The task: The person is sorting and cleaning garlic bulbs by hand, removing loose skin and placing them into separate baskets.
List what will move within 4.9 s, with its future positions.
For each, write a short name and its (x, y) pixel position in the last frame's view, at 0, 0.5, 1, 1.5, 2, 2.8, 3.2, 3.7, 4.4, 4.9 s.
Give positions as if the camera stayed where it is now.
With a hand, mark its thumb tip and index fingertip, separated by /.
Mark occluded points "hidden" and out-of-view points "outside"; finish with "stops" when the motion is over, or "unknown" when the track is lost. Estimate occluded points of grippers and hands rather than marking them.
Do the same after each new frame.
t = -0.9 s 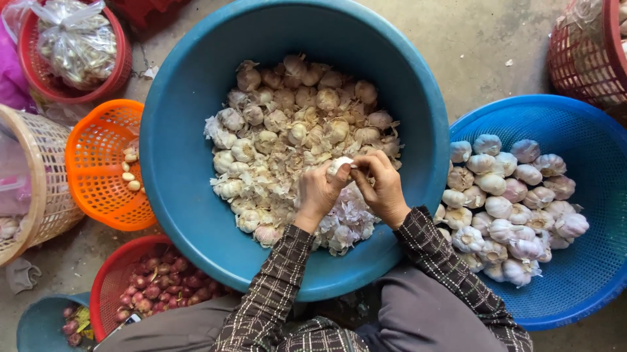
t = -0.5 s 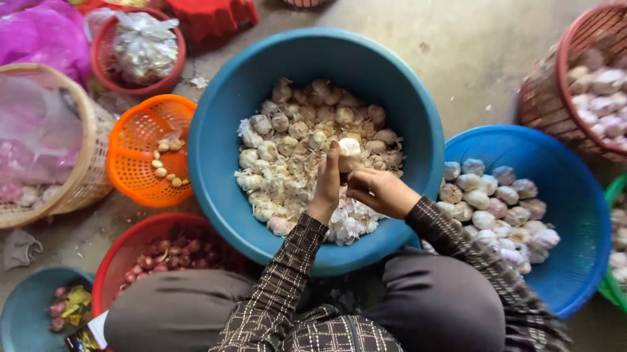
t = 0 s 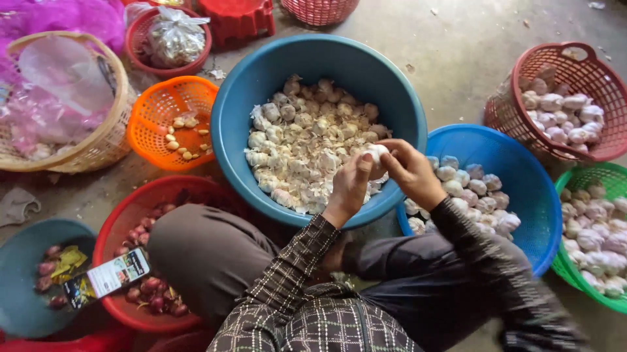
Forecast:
white garlic bulb: (375, 159) (378, 168) (383, 171) (376, 160) (380, 170) (506, 173) (549, 161) stops
white garlic bulb: hidden hidden hidden hidden hidden hidden (281, 145) (287, 148) (363, 157) (364, 164)
left hand: (370, 153)/(373, 170) (370, 163)/(370, 181) (375, 152)/(380, 171) (371, 158)/(366, 178) (376, 155)/(381, 168) (284, 151)/(279, 141) (284, 151)/(277, 146) (303, 158)/(290, 139) (350, 151)/(354, 153) (360, 146)/(363, 146)
right hand: (380, 156)/(374, 142) (380, 159)/(365, 157) (384, 156)/(376, 156) (381, 159)/(368, 161) (390, 155)/(374, 161) (457, 158)/(436, 137) (367, 166)/(360, 161) (368, 168)/(361, 162) (365, 169)/(376, 149) (374, 170)/(370, 169)

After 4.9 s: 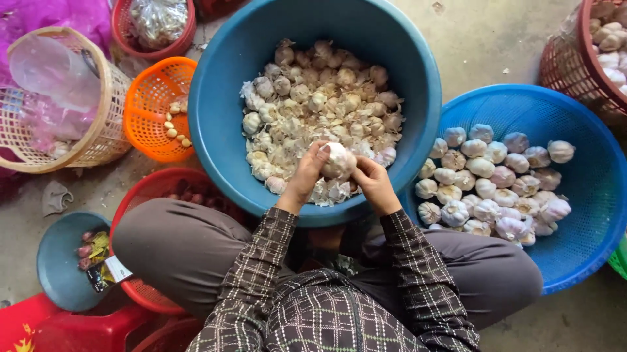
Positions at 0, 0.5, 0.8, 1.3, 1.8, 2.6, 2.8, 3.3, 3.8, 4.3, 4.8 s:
white garlic bulb: (337, 161) (336, 166) (335, 167) (505, 100) hidden hidden hidden hidden hidden hidden hidden
pinkish white garlic bulb: (276, 184) (276, 184) (276, 184) (268, 174) (291, 170) (341, 163) (347, 162) (349, 163) (361, 161) (521, 170) hidden
left hand: (326, 144)/(335, 141) (325, 145)/(341, 151) (328, 151)/(334, 149) (290, 184)/(281, 174) (305, 160)/(292, 165) (333, 151)/(339, 163) (336, 153)/(337, 163) (355, 162)/(353, 166) (360, 166)/(362, 157) (268, 168)/(256, 156) (302, 147)/(298, 157)
right hand: (349, 166)/(346, 165) (347, 163)/(342, 150) (346, 164)/(341, 152) (522, 115)/(507, 108) (387, 160)/(389, 146) (338, 179)/(348, 149) (345, 171)/(351, 146) (363, 157)/(350, 151) (387, 147)/(362, 146) (446, 143)/(424, 123) (356, 170)/(350, 158)

